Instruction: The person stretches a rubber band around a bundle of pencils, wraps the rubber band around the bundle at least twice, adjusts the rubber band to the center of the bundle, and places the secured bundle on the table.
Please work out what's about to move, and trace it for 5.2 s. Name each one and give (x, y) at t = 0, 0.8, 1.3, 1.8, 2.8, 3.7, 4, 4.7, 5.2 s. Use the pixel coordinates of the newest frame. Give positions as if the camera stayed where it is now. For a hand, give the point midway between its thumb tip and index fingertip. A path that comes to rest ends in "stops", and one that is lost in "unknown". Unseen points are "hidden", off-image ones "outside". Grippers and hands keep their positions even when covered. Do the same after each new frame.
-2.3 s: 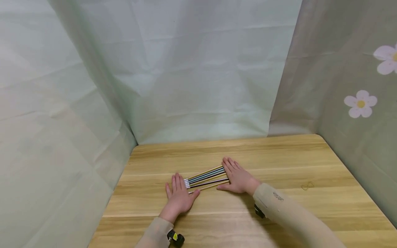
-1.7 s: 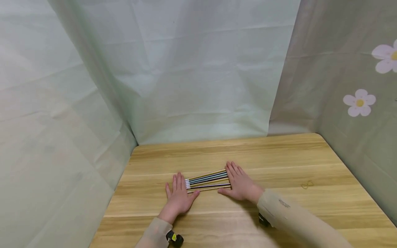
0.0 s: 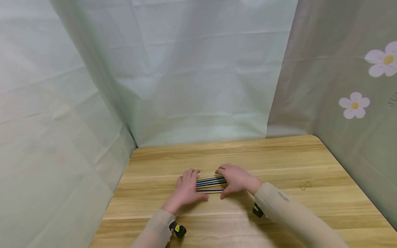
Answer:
bundle of striped pencils: (210, 185) (210, 185) (210, 185) (210, 186) (211, 189) (211, 191) (211, 191) (212, 184) (213, 176)
left hand: (197, 184) (197, 188) (196, 188) (196, 191) (197, 196) (197, 198) (197, 199) (198, 189) (199, 180)
right hand: (211, 185) (211, 188) (212, 188) (212, 190) (213, 193) (215, 195) (215, 196) (216, 187) (216, 178)

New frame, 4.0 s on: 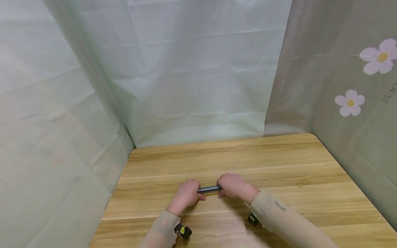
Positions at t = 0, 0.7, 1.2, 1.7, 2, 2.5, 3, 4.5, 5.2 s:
bundle of striped pencils: (209, 190) (210, 183) (211, 175) stops
left hand: (195, 198) (196, 188) (197, 179) stops
right hand: (213, 195) (214, 186) (214, 177) (214, 174) (219, 172) (220, 173) (220, 172) (221, 174) (220, 176)

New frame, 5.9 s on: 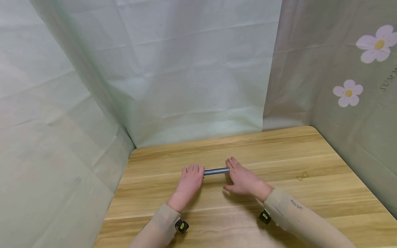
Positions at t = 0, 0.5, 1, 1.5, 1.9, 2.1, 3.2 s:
bundle of striped pencils: (208, 172) (206, 170) (208, 172) (208, 173) (209, 173) (208, 173) (196, 180)
left hand: (195, 175) (192, 175) (194, 176) (194, 177) (195, 177) (194, 178) (185, 185)
right hand: (218, 175) (218, 173) (217, 174) (217, 174) (218, 174) (223, 172) (297, 173)

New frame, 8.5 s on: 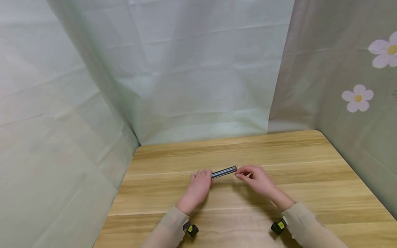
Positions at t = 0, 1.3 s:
bundle of striped pencils: (216, 174) (226, 171)
yellow rubber band: (234, 171) (224, 176)
left hand: (206, 180) (213, 176)
right hand: (229, 176) (216, 187)

